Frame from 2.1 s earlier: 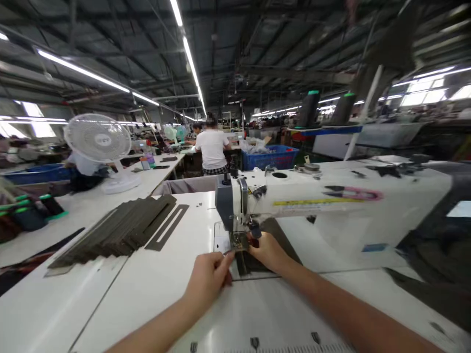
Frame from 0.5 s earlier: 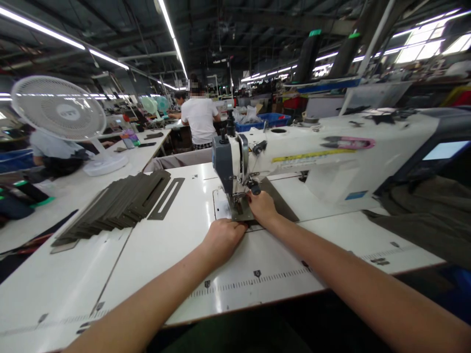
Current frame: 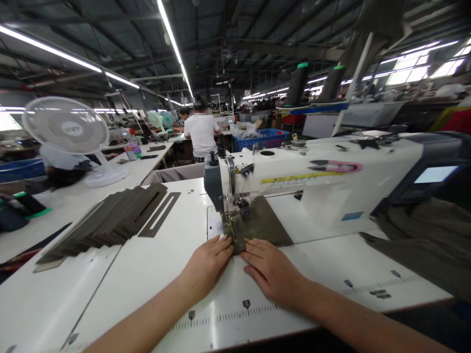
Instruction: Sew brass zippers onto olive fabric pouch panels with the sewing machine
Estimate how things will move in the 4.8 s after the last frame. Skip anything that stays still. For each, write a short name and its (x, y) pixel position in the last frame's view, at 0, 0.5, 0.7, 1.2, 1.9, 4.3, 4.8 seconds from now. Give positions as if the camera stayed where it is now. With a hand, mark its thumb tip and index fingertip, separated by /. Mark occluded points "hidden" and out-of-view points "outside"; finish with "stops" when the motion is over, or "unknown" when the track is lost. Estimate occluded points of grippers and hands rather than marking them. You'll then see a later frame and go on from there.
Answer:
olive pouch panel with brass zipper: (252, 227) (251, 222) (250, 219) (247, 216) (242, 217) (258, 233) (262, 230)
left hand: (230, 257)/(237, 249) (233, 248)/(238, 245) (232, 241)/(236, 241) (229, 233)/(234, 231) (227, 229)/(231, 231) (276, 283)/(290, 282) (286, 273)/(300, 270)
right hand: (246, 266)/(235, 255) (246, 260)/(235, 248) (245, 253)/(233, 245) (243, 237)/(235, 235) (238, 226)/(232, 229) unknown

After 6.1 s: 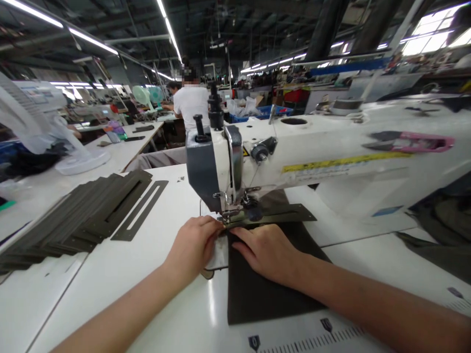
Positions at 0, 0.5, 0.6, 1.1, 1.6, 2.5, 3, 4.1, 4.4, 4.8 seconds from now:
olive pouch panel with brass zipper: (271, 235) (270, 234) (271, 232) (270, 230) (268, 228) (268, 226) (258, 253) (254, 303) (261, 283) (262, 235)
left hand: (215, 233)/(226, 231) (222, 239)/(228, 234) (224, 241)/(228, 236) (223, 236)/(226, 236) (221, 232)/(224, 235) (220, 230)/(222, 235) (216, 258)/(228, 260) (237, 264)/(246, 259) (225, 242)/(232, 244) (218, 225)/(217, 229)
right hand: (236, 244)/(231, 234) (236, 248)/(234, 248) (236, 244)/(232, 242) (238, 240)/(228, 228) (237, 227)/(231, 231) (236, 226)/(229, 229) (282, 248)/(269, 240) (271, 257)/(273, 283) outside/(202, 341) (235, 286)/(243, 291)

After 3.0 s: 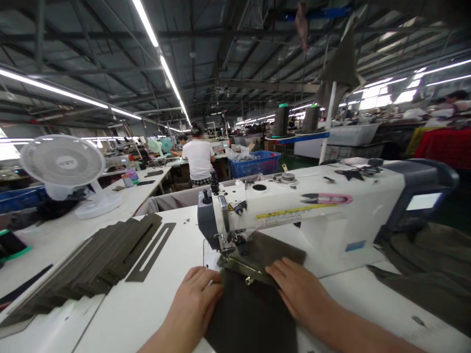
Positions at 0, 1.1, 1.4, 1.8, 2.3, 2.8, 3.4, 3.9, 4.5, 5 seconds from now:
olive pouch panel with brass zipper: (254, 284) (248, 319) (252, 302) (255, 267) (260, 310) (259, 312) (261, 313) (259, 312) (261, 315) (261, 318)
left hand: (220, 287)/(230, 290) (236, 290)/(243, 287) (227, 272)/(232, 275) (221, 258)/(221, 262) (223, 310)/(238, 300) (227, 299)/(234, 291) (225, 298)/(233, 291) (224, 291)/(231, 280) (225, 287)/(237, 280) (227, 288)/(237, 280)
right hand: (275, 282)/(264, 274) (254, 277)/(258, 299) outside/(211, 341) (236, 315)/(244, 323) (256, 261)/(251, 248) (267, 247)/(267, 245) (257, 257)/(253, 256) (243, 274)/(232, 260) (238, 280)/(231, 262) (238, 280)/(232, 262)

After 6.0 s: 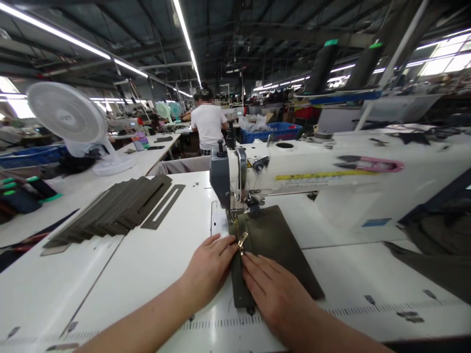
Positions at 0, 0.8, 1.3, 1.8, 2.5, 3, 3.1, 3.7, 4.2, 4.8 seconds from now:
olive pouch panel with brass zipper: (263, 253) (262, 240) (258, 231) (256, 233) (254, 234) (256, 236) (256, 235) (257, 228) (257, 224) (257, 224)
left hand: (232, 257)/(242, 249) (235, 242)/(243, 239) (236, 229)/(240, 229) (229, 238)/(239, 233) (230, 243)/(242, 235) (233, 241)/(242, 235) (232, 241)/(242, 235) (227, 241)/(239, 235) (228, 241)/(240, 234) (229, 240)/(236, 240)
right hand: (251, 287)/(240, 272) (251, 264)/(238, 261) (245, 251)/(235, 244) (240, 218)/(239, 222) (241, 220)/(244, 224) (243, 212)/(245, 218) (243, 215)/(245, 219) (242, 258)/(234, 233) (245, 241)/(236, 234) (247, 241)/(237, 236)

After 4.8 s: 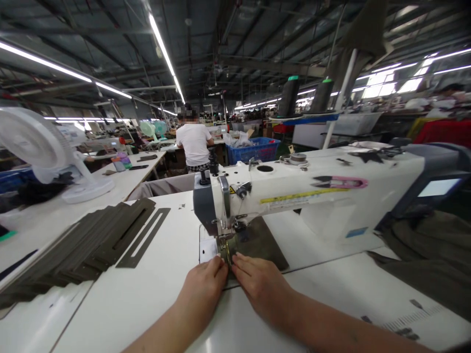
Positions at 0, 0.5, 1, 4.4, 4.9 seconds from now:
olive pouch panel with brass zipper: (249, 249) (247, 237) (240, 240) (259, 260) (263, 262)
left hand: (221, 272)/(228, 271) (219, 255)/(225, 256) (221, 259)/(227, 258) (298, 319)/(305, 306) (223, 259)/(226, 260)
right hand: (240, 272)/(229, 266) (234, 252)/(226, 254) (236, 255)/(227, 252) unknown

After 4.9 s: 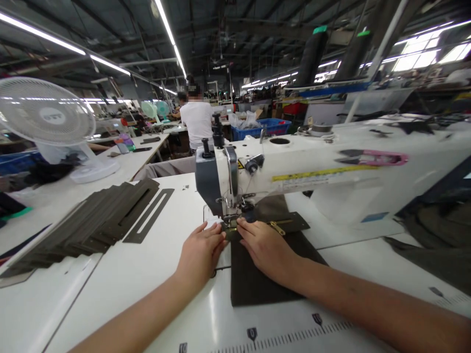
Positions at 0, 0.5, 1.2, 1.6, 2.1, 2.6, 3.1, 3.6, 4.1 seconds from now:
olive pouch panel with brass zipper: (269, 243) (270, 240) (267, 237) (268, 233) (268, 237) (286, 252) (297, 303) outside outside
left hand: (226, 239)/(230, 240) (228, 239)/(231, 241) (226, 234)/(227, 239) (225, 233)/(226, 236) (226, 234)/(227, 238) (230, 259)/(229, 234) (246, 274)/(240, 255) (195, 323)/(185, 320) outside
right hand: (244, 242)/(236, 232) (241, 237)/(233, 231) (239, 232)/(231, 230) (238, 229)/(231, 229) (239, 231)/(231, 231) (244, 264)/(255, 226) (336, 268)/(356, 278) (325, 304)/(337, 312) (276, 351)/outside

